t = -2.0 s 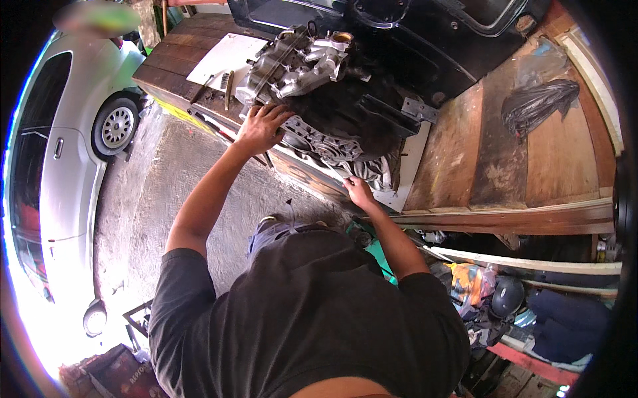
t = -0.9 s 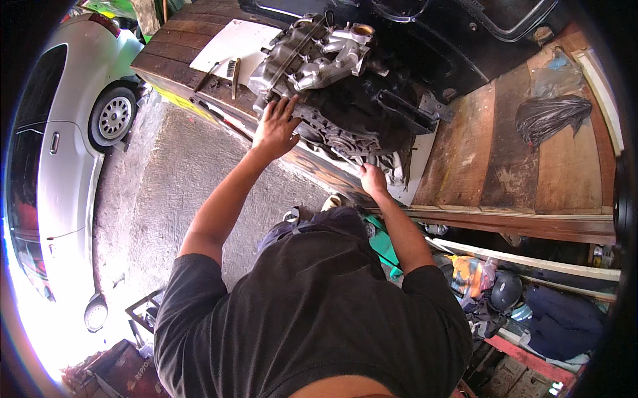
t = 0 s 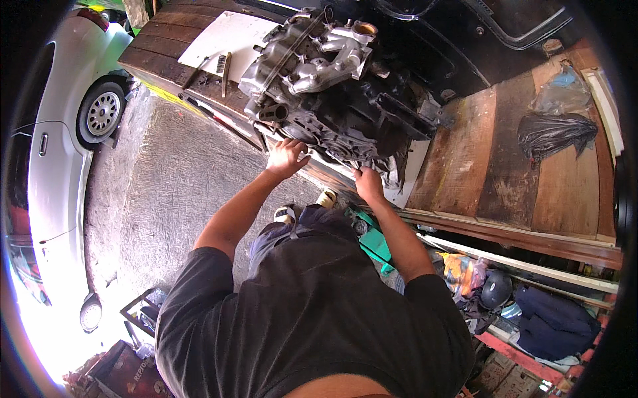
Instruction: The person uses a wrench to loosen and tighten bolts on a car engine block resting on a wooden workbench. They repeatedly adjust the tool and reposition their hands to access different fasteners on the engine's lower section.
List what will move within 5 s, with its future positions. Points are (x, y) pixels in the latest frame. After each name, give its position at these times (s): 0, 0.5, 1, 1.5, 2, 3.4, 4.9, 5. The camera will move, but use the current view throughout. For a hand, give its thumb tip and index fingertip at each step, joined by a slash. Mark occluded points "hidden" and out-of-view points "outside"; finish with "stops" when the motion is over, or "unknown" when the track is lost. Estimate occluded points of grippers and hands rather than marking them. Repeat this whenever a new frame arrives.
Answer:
long metal wrench: (337, 162) (340, 162) (343, 166) (310, 145) (299, 142) (342, 169) stops
left hand: (310, 160)/(305, 150) (325, 156)/(314, 150) (326, 158)/(315, 150) (290, 145)/(284, 141) (282, 138)/(275, 133) (324, 157)/(315, 151) (323, 162)/(320, 156) (324, 162)/(320, 157)
right hand: (353, 170)/(359, 176) (352, 171)/(357, 173) (360, 178)/(361, 178) (330, 150)/(337, 152) (319, 150)/(323, 144) (361, 184)/(364, 180) (363, 183)/(360, 177) (363, 183)/(360, 177)

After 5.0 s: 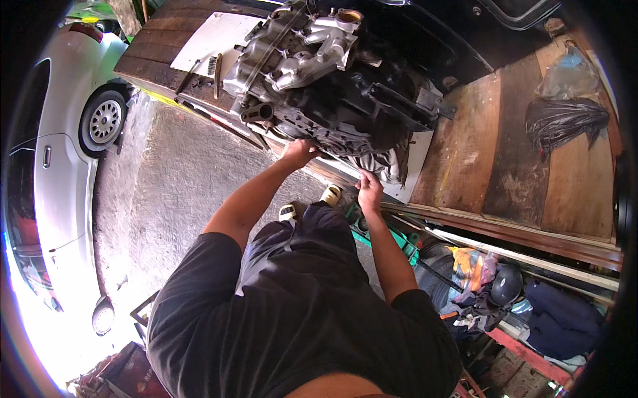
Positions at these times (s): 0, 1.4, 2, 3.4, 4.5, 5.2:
left hand: (320, 155)/(317, 150) (315, 149)/(310, 143) (317, 147)/(307, 141) (314, 153)/(310, 141) (319, 149)/(312, 141) (315, 151)/(314, 144)
right hand: (363, 175)/(359, 169) (361, 174)/(363, 171) (356, 162)/(363, 162) (373, 172)/(366, 169) (364, 175)/(360, 172) (366, 171)/(364, 169)

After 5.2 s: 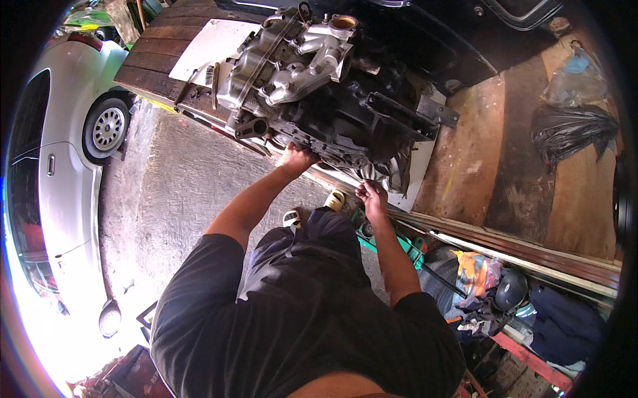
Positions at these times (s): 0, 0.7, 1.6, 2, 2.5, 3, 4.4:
long metal wrench: (339, 172) (299, 152) (334, 178) (338, 176) (338, 172) (337, 173) (317, 158)
left hand: (316, 163)/(314, 156) (280, 146)/(277, 145) (315, 172)/(315, 163) (322, 164)/(318, 160) (322, 161)/(314, 158) (316, 162)/(313, 156) (288, 141)/(283, 145)
right hand: (367, 183)/(365, 181) (316, 156)/(319, 151) (355, 199)/(354, 190) (353, 191)/(354, 185) (357, 183)/(357, 178) (355, 184)/(357, 182) (342, 171)/(345, 167)

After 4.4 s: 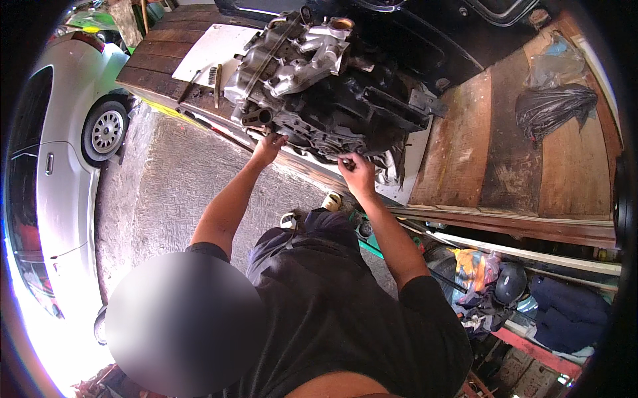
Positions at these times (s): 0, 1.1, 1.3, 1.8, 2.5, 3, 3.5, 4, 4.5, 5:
long metal wrench: (315, 152) (336, 172) (338, 170) (337, 169) (337, 169) (337, 169) (338, 164) (301, 146) (291, 142) (332, 174)
left hand: (288, 138)/(282, 142) (315, 162)/(315, 161) (318, 160)/(316, 160) (319, 157)/(314, 157) (319, 157)/(314, 156) (318, 156)/(313, 154) (317, 153)/(313, 154) (277, 141)/(278, 141) (268, 141)/(269, 140) (310, 160)/(313, 157)
right hand: (340, 162)/(343, 158) (358, 184)/(362, 184) (356, 183)/(355, 180) (356, 181)/(356, 177) (356, 182)/(357, 178) (354, 182)/(356, 179) (359, 176)/(361, 172) (320, 152)/(320, 145) (311, 144)/(315, 140) (352, 185)/(355, 186)

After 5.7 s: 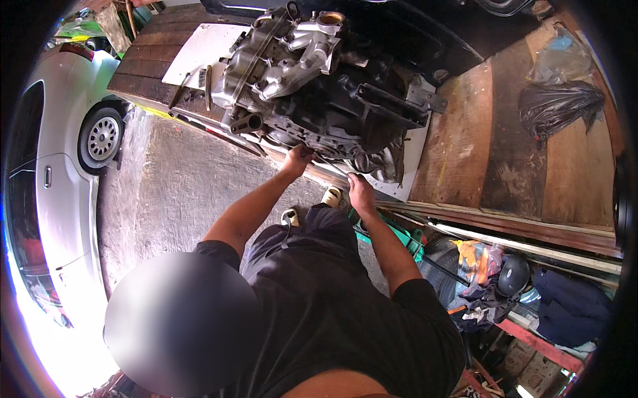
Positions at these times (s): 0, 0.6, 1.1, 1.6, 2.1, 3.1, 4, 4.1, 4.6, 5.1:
long metal wrench: (332, 166) (332, 166) (330, 160) (285, 143) (305, 155) (336, 165) (335, 165) (335, 166) (338, 163) (311, 153)
left hand: (315, 156)/(311, 153) (316, 156)/(312, 153) (301, 147)/(299, 144) (270, 144)/(267, 140) (285, 154)/(285, 146) (316, 158)/(308, 152) (317, 156)/(308, 153) (318, 157)/(308, 155) (317, 156)/(305, 152) (283, 152)/(278, 150)
right hand: (351, 180)/(350, 175) (352, 180)/(352, 176) (353, 171)/(354, 167) (297, 147)/(299, 141) (326, 161)/(330, 161) (356, 176)/(358, 173) (354, 176)/(357, 176) (354, 176)/(356, 176) (360, 172)/(362, 169) (337, 156)/(338, 153)

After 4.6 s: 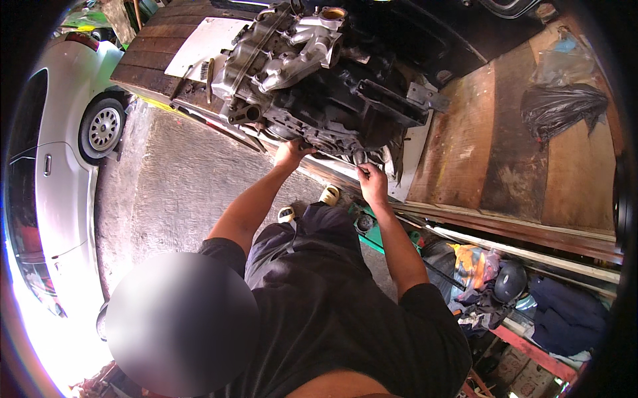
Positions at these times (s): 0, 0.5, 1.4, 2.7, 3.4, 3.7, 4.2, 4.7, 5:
long metal wrench: (336, 159) (309, 148) (331, 165) (332, 160) (334, 161) (323, 151) (279, 140) (321, 165) (325, 169)
left hand: (315, 152)/(304, 147) (281, 146)/(276, 144) (313, 157)/(310, 150) (315, 153)/(304, 151) (314, 151)/(304, 148) (308, 147)/(301, 144) (263, 144)/(263, 144) (298, 157)/(303, 151) (308, 158)/(308, 154)
right hand: (358, 169)/(360, 166) (335, 151)/(337, 148) (351, 179)/(351, 173) (351, 174)/(351, 166) (354, 172)/(356, 169) (338, 160)/(341, 156) (296, 136)/(303, 133) (344, 169)/(348, 170) (346, 183)/(346, 178)

